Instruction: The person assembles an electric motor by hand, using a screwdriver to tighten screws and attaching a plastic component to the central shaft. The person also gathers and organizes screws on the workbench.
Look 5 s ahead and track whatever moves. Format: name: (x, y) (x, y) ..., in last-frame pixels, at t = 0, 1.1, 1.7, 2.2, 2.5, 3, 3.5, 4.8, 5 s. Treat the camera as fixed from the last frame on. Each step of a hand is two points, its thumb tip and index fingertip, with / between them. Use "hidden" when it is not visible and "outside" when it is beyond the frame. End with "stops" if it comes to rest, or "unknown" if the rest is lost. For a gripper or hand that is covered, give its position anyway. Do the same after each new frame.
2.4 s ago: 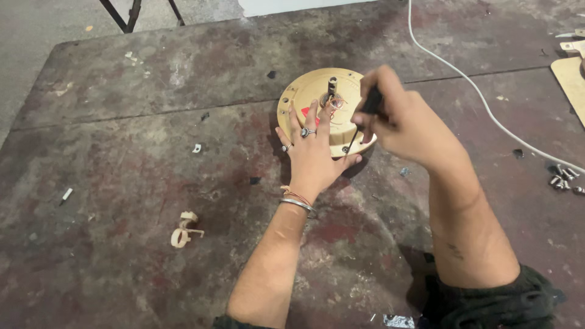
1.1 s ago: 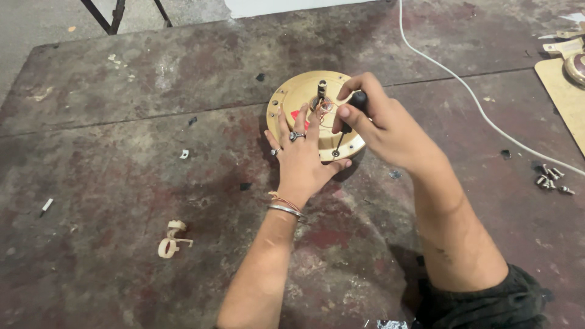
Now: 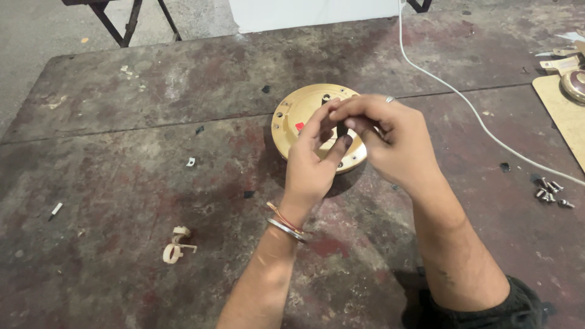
black-handled screwdriver: (342, 133) (341, 133) (347, 137) (348, 132) (346, 131) (347, 120) (349, 127) (342, 125) (339, 126)
small silver screw: (340, 164) (343, 162) (347, 164) (347, 163) (347, 162) hidden hidden (350, 154) (349, 155)
left hand: (347, 139)/(334, 98) (342, 143)/(336, 97) (343, 138)/(323, 86) (348, 143)/(336, 102) (342, 139)/(334, 109) (347, 143)/(343, 113) (350, 148)/(340, 121) (340, 145)/(328, 98) (336, 142)/(326, 106)
right hand: (352, 123)/(342, 117) (358, 126)/(337, 110) (347, 129)/(344, 112) (349, 121)/(347, 102) (340, 133)/(348, 117) (345, 121)/(355, 103) (331, 132)/(347, 106) (346, 123)/(334, 108) (334, 138)/(339, 123)

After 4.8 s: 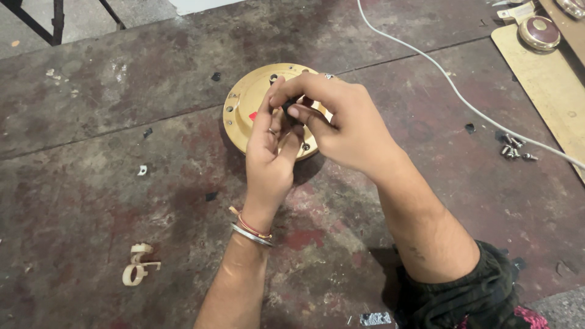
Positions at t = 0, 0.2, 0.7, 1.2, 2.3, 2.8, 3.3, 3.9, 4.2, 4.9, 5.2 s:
black-handled screwdriver: (294, 113) (290, 115) (298, 119) (306, 120) (290, 125) (298, 121) (312, 114) (324, 108) stops
left hand: (296, 135)/(277, 84) (294, 132)/(276, 93) (305, 138)/(292, 108) (302, 130)/(301, 105) (304, 126)/(290, 104) (297, 130)/(284, 92) (311, 133)/(300, 93) (318, 167)/(270, 114) (325, 160)/(270, 110) (318, 155)/(282, 114) (317, 155)/(281, 114)
right hand: (297, 111)/(278, 97) (283, 132)/(284, 114) (275, 133)/(287, 113) (301, 120)/(295, 102) (295, 125)/(269, 111) (281, 136)/(276, 117) (313, 97)/(299, 82) (336, 78)/(323, 60) (315, 88)/(335, 68) (325, 76)/(330, 63) (339, 82)/(330, 62)

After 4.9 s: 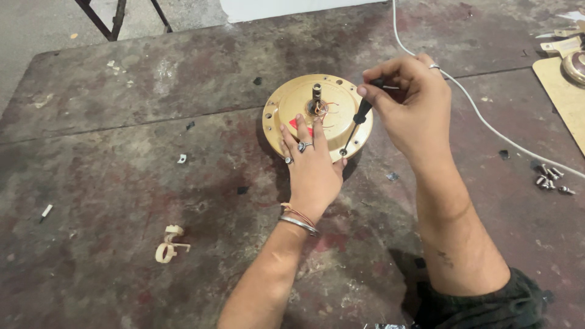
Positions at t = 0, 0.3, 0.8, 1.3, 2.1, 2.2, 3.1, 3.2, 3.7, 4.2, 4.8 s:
round gold fan motor: (317, 119) (317, 118) (317, 118) (318, 120) (317, 121) (316, 120) (315, 121) (315, 120) (316, 120) (325, 115) (263, 136)
black-handled screwdriver: (361, 114) (359, 112) (354, 117) (347, 122) (379, 129) (379, 131) (373, 156) (375, 155) (372, 157) (384, 137) (309, 185)
small silver screw: (343, 152) (342, 152) (338, 154) (329, 159) (300, 158) (299, 156) (298, 157) (298, 156) (298, 157) (298, 162) hidden
left hand: (344, 161)/(315, 119) (343, 161)/(314, 119) (349, 168)/(311, 117) (345, 171)/(308, 116) (291, 136)/(276, 113) (283, 125)/(268, 115) (267, 148)/(262, 128) (267, 146)/(263, 127) (263, 147)/(264, 128) (257, 151)/(268, 130) (267, 144)/(296, 132)
right hand: (362, 85)/(369, 74) (376, 92)/(370, 73) (356, 96)/(370, 74) (355, 103)/(359, 88) (360, 105)/(364, 121) (361, 104)/(358, 122) (360, 114)/(364, 124) (358, 114)/(356, 125) (358, 115)/(358, 117) (356, 114)/(380, 98) (277, 184)/(302, 163)

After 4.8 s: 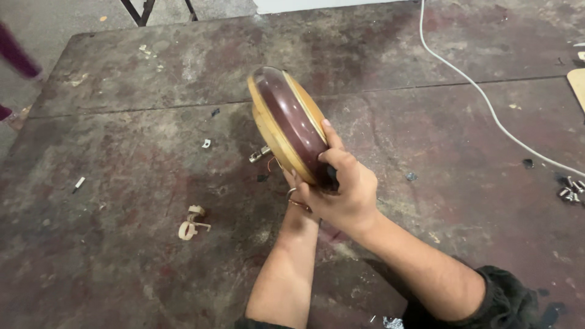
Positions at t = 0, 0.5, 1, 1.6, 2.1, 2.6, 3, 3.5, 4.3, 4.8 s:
round gold fan motor: (291, 126) (290, 127) (291, 130) (334, 103) (358, 100) (369, 102) (359, 106) (342, 112) stops
black-handled screwdriver: (331, 175) (328, 176) (326, 177) (402, 135) (427, 115) (434, 120) (418, 136) (416, 142) (413, 150) (413, 153)
small silver screw: hidden hidden hidden (321, 165) hidden hidden hidden hidden (525, 177) hidden
left hand: (289, 136)/(318, 125) (317, 141)/(315, 124) (309, 138)/(324, 120) (313, 141)/(307, 117) (329, 162)/(320, 120) (328, 161)/(315, 120) (316, 153)/(306, 113) (296, 128)/(293, 114) (523, 179)/(546, 167) (537, 165)/(541, 165)
right hand: (300, 173)/(327, 154) (297, 182)/(319, 169) (299, 175)/(325, 159) (351, 120)/(396, 113) (383, 100)/(426, 99) (410, 94)/(437, 102) (404, 105)/(414, 107) (391, 115)/(392, 132) (394, 139)/(404, 140) (396, 140)/(403, 141)

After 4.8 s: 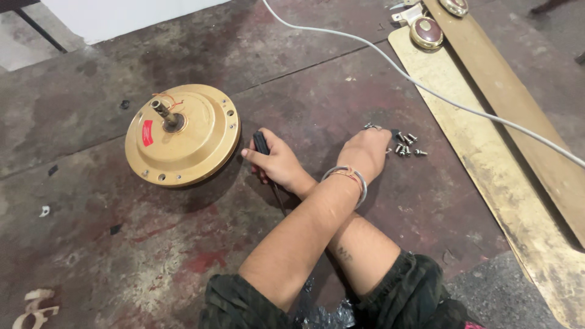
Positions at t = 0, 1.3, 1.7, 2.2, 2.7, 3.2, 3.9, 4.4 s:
round gold fan motor: (183, 135) (185, 139) (185, 136) (184, 139) (182, 140) (175, 144) (178, 145) (171, 145)
black-handled screwdriver: (266, 160) (256, 167) (250, 160) (243, 152) (249, 148) (255, 149) (252, 148) (216, 173)
left hand: (378, 143)/(383, 142) (171, 171)/(130, 155) (142, 171)/(153, 179) (131, 173)/(113, 161) (157, 180)/(144, 184) (174, 182)/(124, 170) (160, 136)/(158, 126) (156, 153)/(159, 142)
right hand: (243, 152)/(254, 150) (266, 162)/(260, 143) (260, 145)/(267, 130) (258, 141)/(262, 131) (261, 140)/(263, 135) (267, 140)/(268, 136) (261, 140)/(262, 135) (236, 136)/(238, 118)

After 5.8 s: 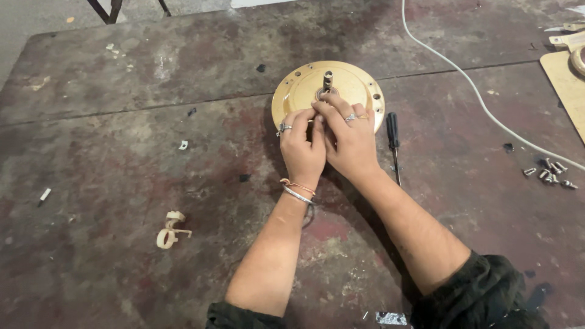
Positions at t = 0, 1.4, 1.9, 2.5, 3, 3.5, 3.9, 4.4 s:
left hand: (319, 117)/(315, 111) (324, 120)/(322, 110) (311, 112)/(307, 108) (305, 110)/(311, 100) (290, 113)/(284, 88) (285, 119)/(273, 90) (302, 124)/(308, 98) (314, 117)/(313, 109)
right hand: (321, 123)/(317, 104) (327, 121)/(326, 113) stops

